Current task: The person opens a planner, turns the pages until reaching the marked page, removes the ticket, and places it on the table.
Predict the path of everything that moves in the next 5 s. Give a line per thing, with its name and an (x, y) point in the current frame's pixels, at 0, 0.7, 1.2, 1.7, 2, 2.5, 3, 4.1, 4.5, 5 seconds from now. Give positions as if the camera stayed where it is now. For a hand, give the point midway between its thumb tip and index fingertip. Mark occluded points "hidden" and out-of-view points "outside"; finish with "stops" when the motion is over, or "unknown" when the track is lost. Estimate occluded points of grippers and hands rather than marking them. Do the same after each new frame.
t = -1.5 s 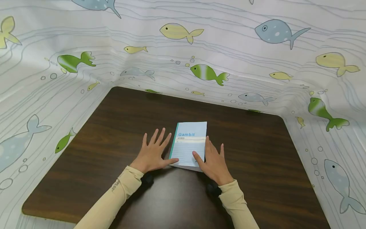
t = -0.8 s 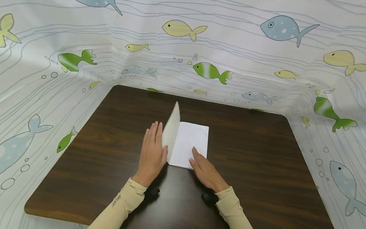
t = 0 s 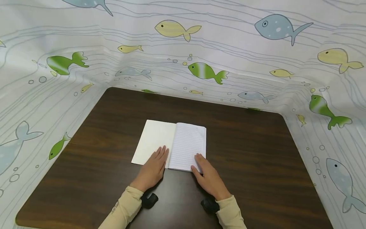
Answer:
left hand: (162, 157) (167, 161) (164, 159) (156, 162) (149, 151) (168, 159) (167, 159) (168, 161) (165, 160) (157, 153)
right hand: (191, 162) (189, 161) (187, 158) (199, 151) (197, 152) (195, 158) (194, 160) (189, 159) (196, 154) (198, 153)

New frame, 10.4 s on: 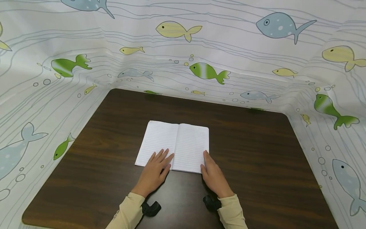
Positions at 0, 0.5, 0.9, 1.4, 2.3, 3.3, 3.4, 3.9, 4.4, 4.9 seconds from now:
yellow paper ticket: hidden hidden hidden hidden hidden hidden (191, 162) (188, 146) (188, 146) (211, 149)
right hand: (200, 159) (195, 158) (175, 166) (194, 162) (179, 163) (198, 154) (196, 151) (184, 161) (176, 163) (201, 165)

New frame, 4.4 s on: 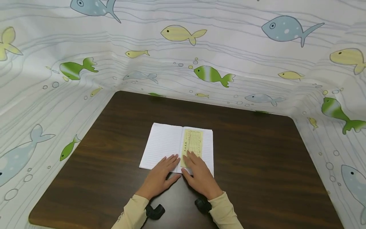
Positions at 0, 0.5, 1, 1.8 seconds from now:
yellow paper ticket: (192, 149) (215, 152) (234, 154) (234, 157)
left hand: (177, 169) (178, 170) (178, 170) (140, 145)
right hand: (180, 165) (205, 168) (214, 163) (194, 169)

